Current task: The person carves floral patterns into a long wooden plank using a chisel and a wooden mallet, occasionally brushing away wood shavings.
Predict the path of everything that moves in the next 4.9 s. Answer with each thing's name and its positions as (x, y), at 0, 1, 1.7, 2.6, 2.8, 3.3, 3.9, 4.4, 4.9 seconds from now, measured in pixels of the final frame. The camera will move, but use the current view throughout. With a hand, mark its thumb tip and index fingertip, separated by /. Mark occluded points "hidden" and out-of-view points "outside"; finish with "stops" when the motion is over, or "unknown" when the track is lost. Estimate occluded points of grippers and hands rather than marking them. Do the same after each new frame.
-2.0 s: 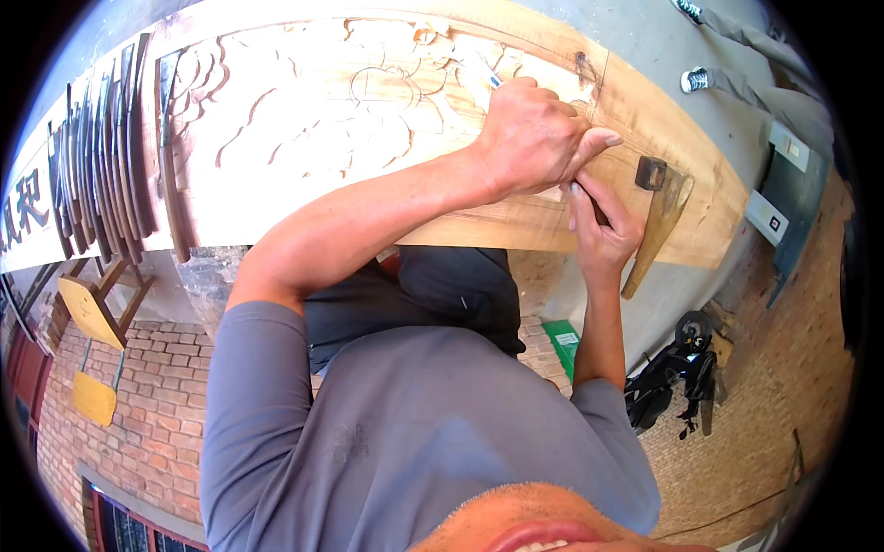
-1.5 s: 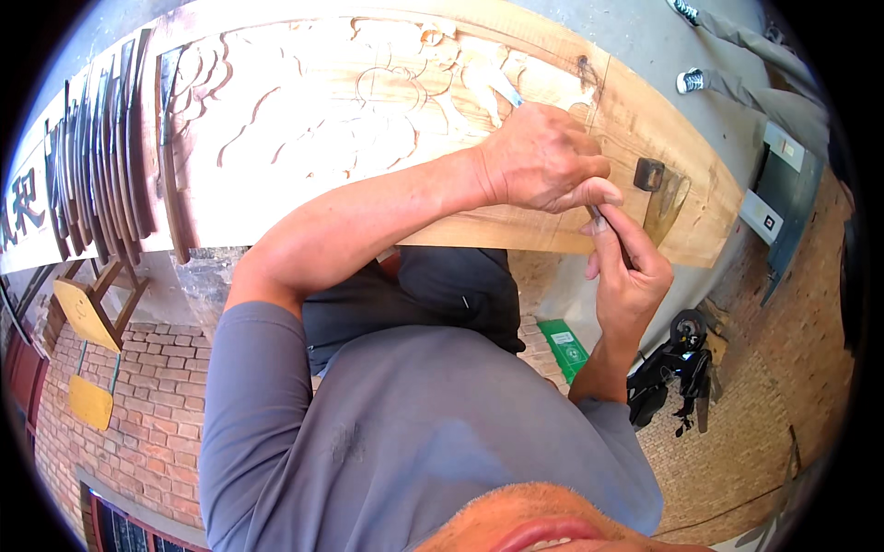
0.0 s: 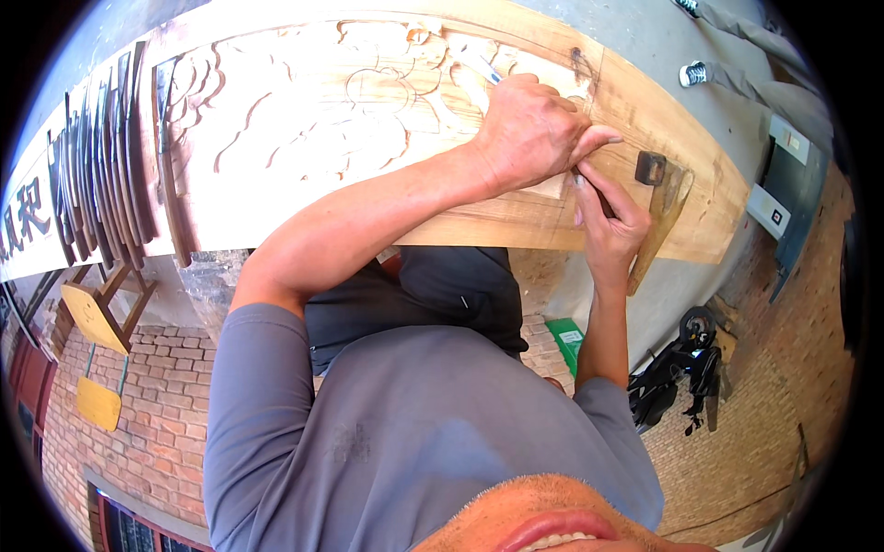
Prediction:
flat chisel with wooden handle: (552, 148) (557, 190) (594, 236) (346, 66) (350, 65) (356, 61) (352, 56) (354, 62) (370, 32)
left hand: (608, 143)/(563, 140) (594, 237)/(556, 204) (624, 168)/(620, 205) (431, 172)/(410, 44) (453, 158)/(426, 59) (451, 141)/(421, 53) (446, 130)/(411, 54) (440, 143)/(399, 42) (469, 134)/(415, 38)
right hand: (578, 181)/(580, 158) (571, 257)/(573, 230) (587, 223)/(611, 215) (251, 89)/(273, 39) (256, 91)/(295, 49) (251, 84)/(311, 56) (261, 71)/(321, 52) (251, 88)/(311, 61) (275, 46)/(336, 30)

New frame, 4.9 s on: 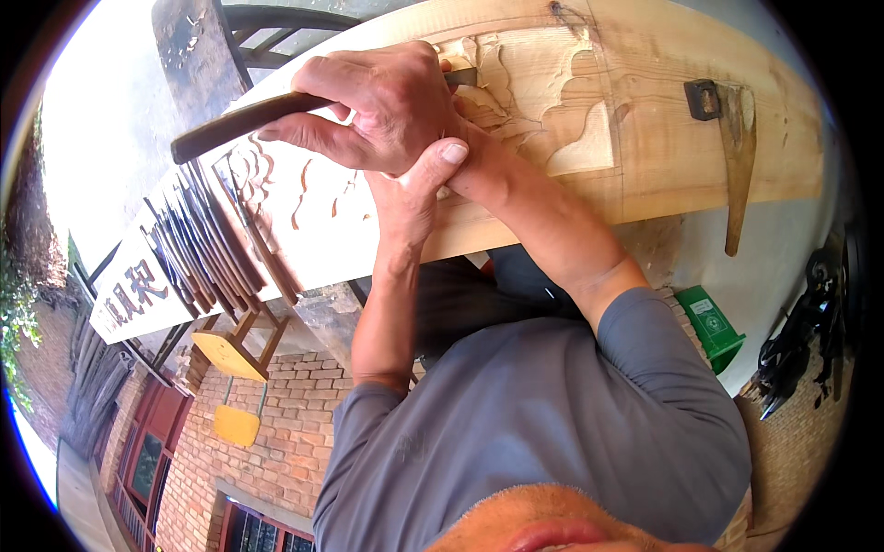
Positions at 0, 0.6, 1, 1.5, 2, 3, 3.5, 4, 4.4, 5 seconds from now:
flat chisel with wooden handle: (338, 97) (350, 143) (345, 123) (339, 112) (660, 176) (595, 155) (594, 145) (557, 107) (610, 125) (601, 107)
left hand: (459, 144)/(397, 69) (460, 178)/(418, 96) (447, 162)/(401, 90) (442, 156)/(399, 98) (573, 154)/(570, 113) (547, 126)/(532, 96) (554, 124)/(534, 90) (526, 111)/(514, 96) (550, 121)/(540, 88) (540, 106)/(525, 75)
right hand: (270, 146)/(311, 109) (289, 197)/(320, 151) (287, 172)/(318, 134) (282, 156)/(317, 120) (695, 171)/(628, 183) (630, 157)/(590, 178) (635, 117)/(592, 162) (496, 62)/(532, 131) (685, 112)/(612, 160) (626, 55)/(590, 126)

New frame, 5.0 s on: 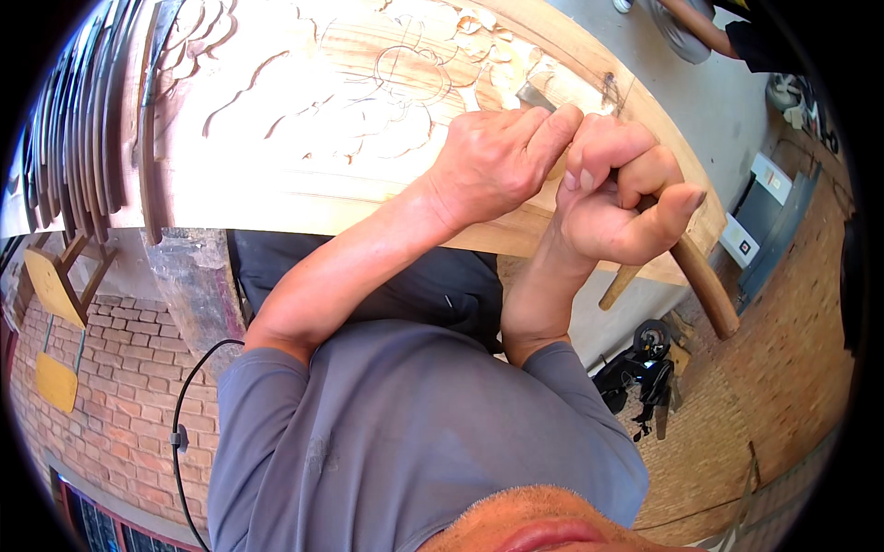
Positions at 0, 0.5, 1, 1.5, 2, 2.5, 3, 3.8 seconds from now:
flat chisel with wooden handle: (635, 188) (656, 119) (659, 176) (573, 243) outside outside outside (458, 308)
left hand: (554, 142)/(570, 115) (558, 126)/(573, 103) (547, 119)/(570, 107) (542, 224)/(549, 213) (454, 99)/(455, 15) (488, 91)/(454, 28) (487, 95)/(451, 48) (439, 245)/(475, 190)
right hand: (711, 195)/(627, 198) (720, 101)/(660, 144) (724, 171)/(644, 187) (579, 253)/(580, 225) outside outside outside (452, 413)/(475, 308)

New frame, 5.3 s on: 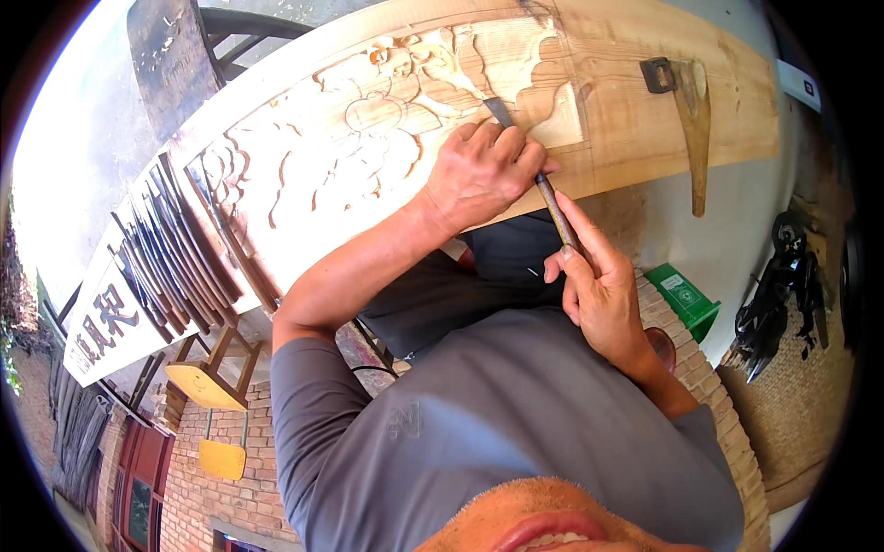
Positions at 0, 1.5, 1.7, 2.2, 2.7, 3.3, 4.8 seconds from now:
flat chisel with wooden handle: (541, 182) (532, 180) (524, 177) (515, 167) (538, 172) (520, 171) (511, 160)
left hand: (547, 162)/(515, 162) (520, 147)/(509, 148) (510, 146)/(502, 146) (522, 122)/(504, 121) (543, 137)/(512, 139) (535, 132)/(505, 138) (524, 132)/(502, 132)
right hand: (567, 250)/(555, 197) (544, 244)/(537, 185) (533, 238)/(530, 179) (512, 220)/(517, 161) (563, 225)/(545, 177) (527, 221)/(522, 169) (515, 202)/(512, 152)

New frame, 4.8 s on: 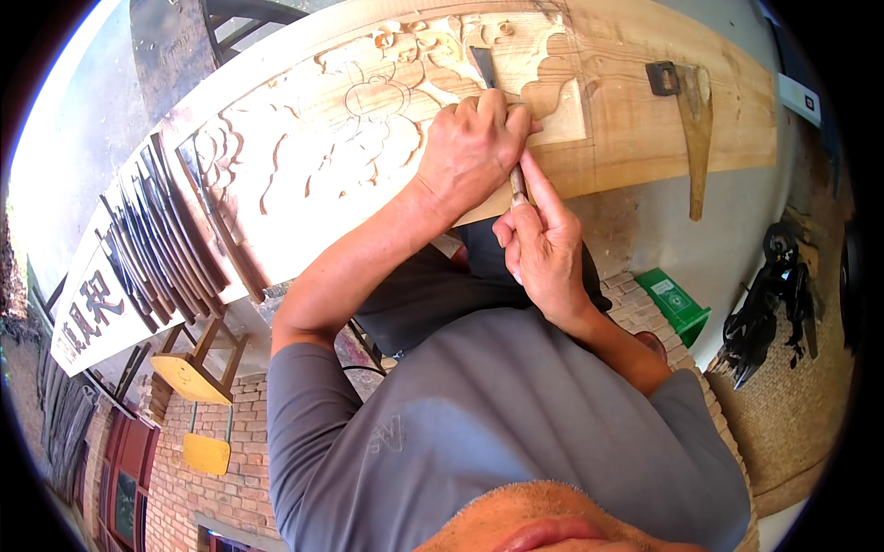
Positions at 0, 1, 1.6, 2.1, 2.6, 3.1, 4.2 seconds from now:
flat chisel with wooden handle: (512, 155) (541, 167) (517, 153) (528, 156) (516, 153) stops
left hand: (526, 127)/(504, 126) (544, 148)/(522, 147) (528, 130)/(510, 128) (539, 134)/(511, 133) (531, 125)/(506, 126) (528, 124)/(507, 121) (535, 123)/(506, 125)
right hand: (515, 197)/(514, 147) (563, 217)/(544, 170) (527, 205)/(521, 154) (542, 212)/(528, 158) (525, 205)/(519, 155) (520, 197)/(519, 144) (533, 207)/(522, 153)

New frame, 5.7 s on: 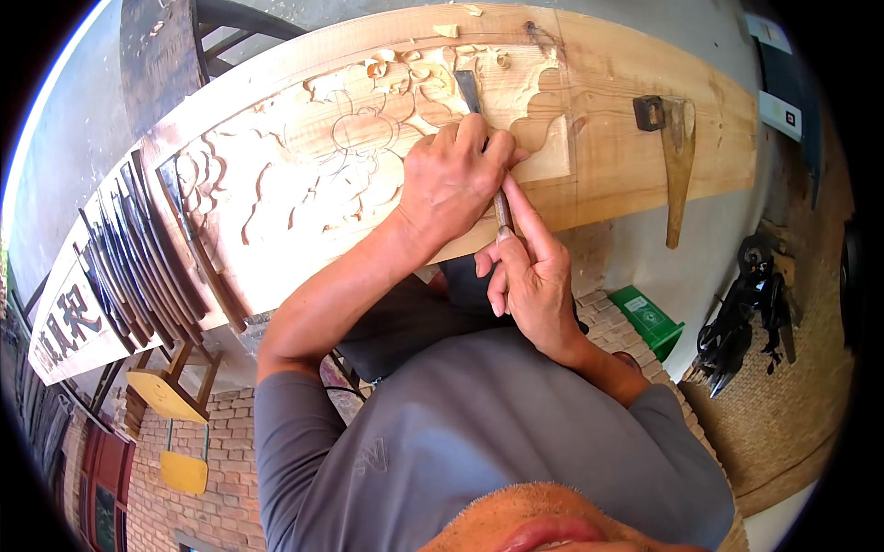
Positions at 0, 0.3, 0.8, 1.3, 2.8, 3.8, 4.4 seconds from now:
flat chisel with wooden handle: (495, 179) (505, 162) (546, 215) (546, 215) (537, 208) (704, 223) (752, 208)
left hand: (516, 158)/(488, 156) (504, 158)/(510, 134) (549, 243)/(556, 211) (579, 245)/(542, 210) (585, 232)/(533, 203) (530, 281)/(503, 284) (481, 273)/(465, 280)
right hand: (504, 237)/(500, 178) (499, 217)/(506, 163) (566, 272)/(556, 224) (566, 275)/(564, 235) (561, 267)/(559, 236) (698, 215)/(677, 208) (743, 185)/(729, 178)

